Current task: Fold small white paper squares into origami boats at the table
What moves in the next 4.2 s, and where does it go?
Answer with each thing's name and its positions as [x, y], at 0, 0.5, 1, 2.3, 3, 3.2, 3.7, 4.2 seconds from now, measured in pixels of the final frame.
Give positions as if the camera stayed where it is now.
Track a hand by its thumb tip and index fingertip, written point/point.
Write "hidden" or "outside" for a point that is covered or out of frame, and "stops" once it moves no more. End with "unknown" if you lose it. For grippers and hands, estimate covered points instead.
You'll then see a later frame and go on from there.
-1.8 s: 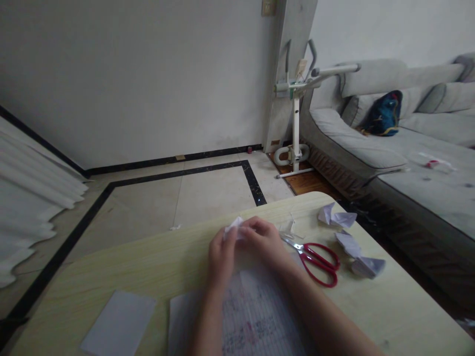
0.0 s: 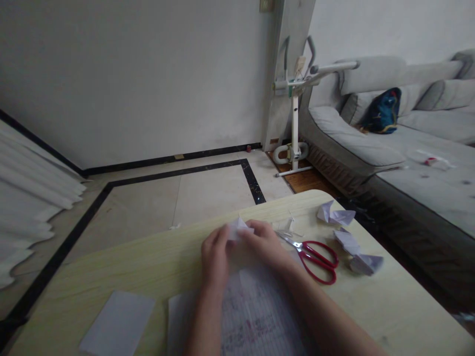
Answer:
left hand: [229, 226]/[233, 233] [230, 226]/[232, 232] [232, 226]/[234, 231] [233, 228]/[234, 235] [233, 229]/[234, 237] stops

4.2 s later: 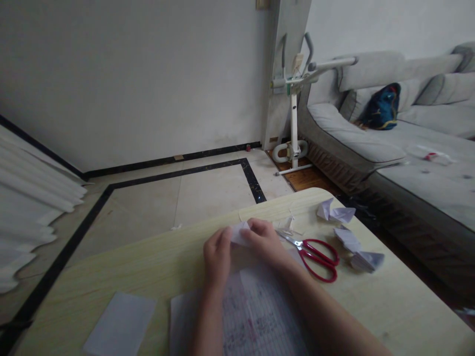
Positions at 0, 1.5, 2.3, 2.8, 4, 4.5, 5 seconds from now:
left hand: [229, 227]/[234, 239] [236, 228]/[233, 222] [237, 227]/[236, 226] [233, 227]/[234, 234] [230, 227]/[234, 241] [232, 227]/[236, 241] [226, 227]/[233, 233]
right hand: [243, 231]/[245, 237] [242, 229]/[239, 223] [242, 226]/[241, 228] [243, 224]/[243, 230] [244, 225]/[244, 235] [243, 227]/[241, 230] [244, 223]/[245, 236]

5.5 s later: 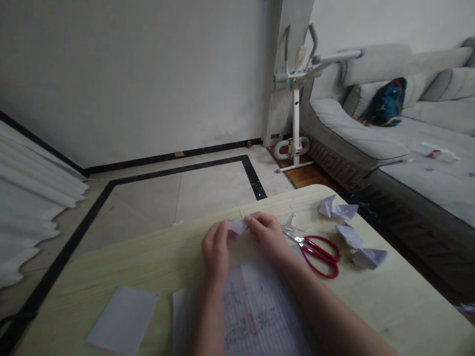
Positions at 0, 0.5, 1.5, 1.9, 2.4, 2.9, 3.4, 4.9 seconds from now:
small folded white paper: [237, 227] [239, 228] [237, 224] [236, 223] [239, 226] [242, 228] [245, 232] [246, 237]
left hand: [226, 222]/[234, 225] [235, 223]/[237, 234] [236, 226]/[235, 218] [234, 225]/[235, 217] [239, 228]/[241, 220] [236, 229]/[242, 222] [241, 232]/[243, 231] [241, 236]/[242, 238]
right hand: [246, 217]/[246, 227] [244, 222]/[243, 227] [244, 222]/[242, 220] [243, 223]/[238, 221] [244, 226]/[247, 228] [246, 225]/[249, 231] [248, 229]/[252, 237] [250, 234]/[240, 237]

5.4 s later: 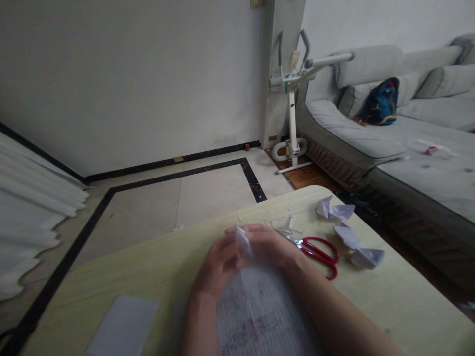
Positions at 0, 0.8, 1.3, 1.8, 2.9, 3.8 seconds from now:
small folded white paper: [243, 240] [236, 225] stops
left hand: [238, 242]/[239, 247] [234, 227]/[235, 229] [238, 229]/[232, 220] [238, 230]/[239, 237] [239, 232]/[243, 238] [238, 231]/[241, 234]
right hand: [246, 236]/[240, 243] [241, 231]/[241, 215] [238, 234]/[235, 222] [240, 231]/[238, 219] [243, 235]/[239, 216] [245, 232]/[241, 214]

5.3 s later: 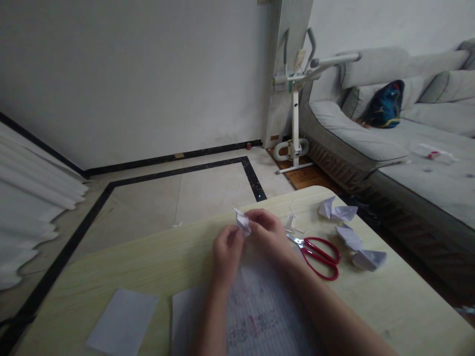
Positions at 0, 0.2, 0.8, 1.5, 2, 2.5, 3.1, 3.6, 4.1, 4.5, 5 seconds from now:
left hand: [242, 229]/[245, 235] [242, 229]/[245, 234] [241, 228]/[238, 225] [242, 230]/[243, 233] [244, 229]/[240, 218] [245, 229]/[239, 220] [243, 231]/[236, 219] [240, 225]/[242, 225] [239, 225]/[243, 233] [238, 227]/[242, 235] [237, 233]/[242, 240]
right hand: [248, 225]/[245, 219] [249, 223]/[247, 215] [249, 223]/[245, 217] [250, 223]/[246, 214] [249, 223]/[242, 214] [247, 226]/[242, 218] [249, 223]/[247, 214] [242, 229]/[243, 223] [244, 226]/[242, 223] [244, 228]/[244, 229] [242, 236]/[240, 235]

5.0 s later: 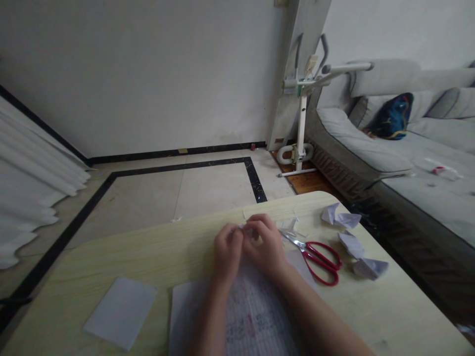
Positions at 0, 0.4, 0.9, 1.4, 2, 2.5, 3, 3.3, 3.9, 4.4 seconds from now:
left hand: [240, 231]/[244, 239] [242, 230]/[246, 230] [241, 228]/[246, 231] [241, 225]/[246, 230] [245, 223]/[241, 218] [244, 222]/[244, 224] [238, 222]/[241, 221] [240, 224]/[242, 221] [240, 223]/[236, 219] [242, 222]/[243, 220]
right hand: [245, 234]/[243, 233] [246, 235]/[243, 232] [250, 229]/[247, 229] [250, 227]/[247, 228] [251, 223]/[251, 220] [249, 222]/[248, 216] [246, 227]/[244, 222] [250, 224]/[246, 222] [251, 225]/[250, 218] [244, 227]/[242, 226]

